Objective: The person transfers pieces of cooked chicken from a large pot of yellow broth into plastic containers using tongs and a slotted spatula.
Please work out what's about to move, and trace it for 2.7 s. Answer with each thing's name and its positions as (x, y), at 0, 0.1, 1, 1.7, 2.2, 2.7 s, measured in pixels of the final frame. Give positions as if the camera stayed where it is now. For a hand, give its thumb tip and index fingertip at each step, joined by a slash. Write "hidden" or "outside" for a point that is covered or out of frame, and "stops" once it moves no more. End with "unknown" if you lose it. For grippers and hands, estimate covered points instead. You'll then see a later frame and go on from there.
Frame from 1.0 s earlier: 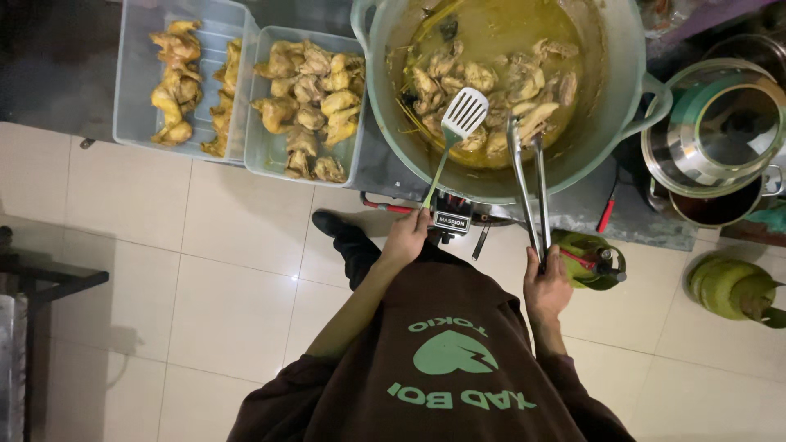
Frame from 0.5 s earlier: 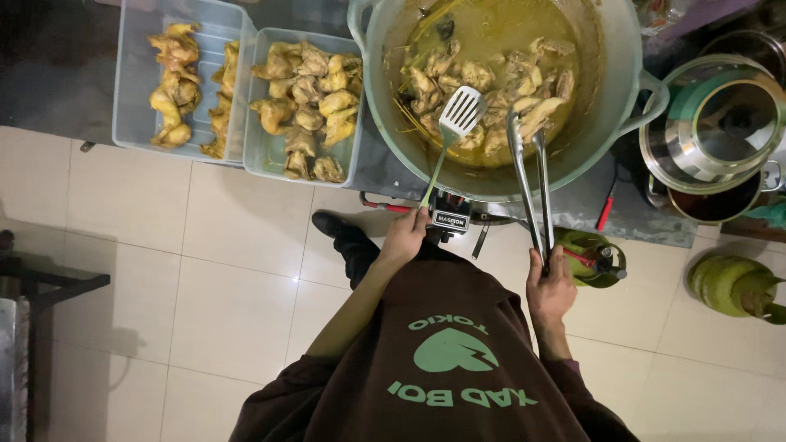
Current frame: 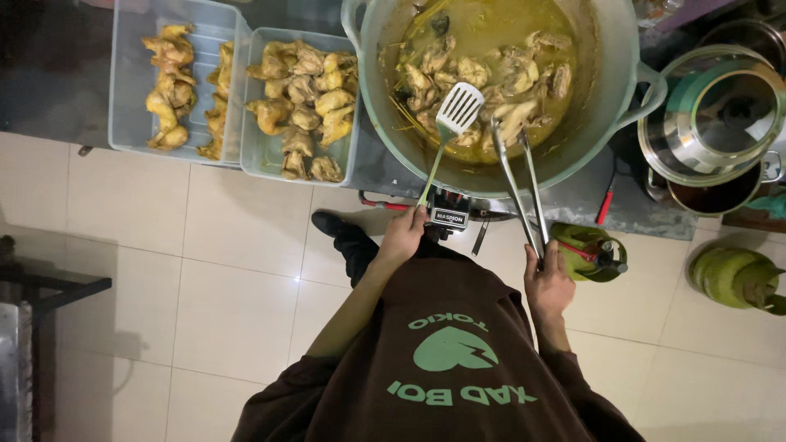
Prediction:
slotted spatula with green handle: (446, 135) (446, 137) (445, 135) (440, 132) (445, 147) (406, 146)
metal tongs: (523, 192) (526, 192) (528, 190) (513, 190) (497, 202) (452, 193)
cooked chicken piece: (515, 120) (515, 120) (515, 120) (496, 132) (469, 136) (409, 133)
left hand: (425, 208)/(426, 223) (425, 208)/(427, 223) (425, 206)/(426, 221) (419, 207)/(418, 223) (416, 217)/(417, 239) (384, 217)/(388, 237)
right hand: (524, 248)/(551, 240) (528, 249)/(554, 244) (528, 251)/(554, 243) (523, 253)/(510, 263) (517, 253)/(494, 257) (482, 244)/(474, 275)

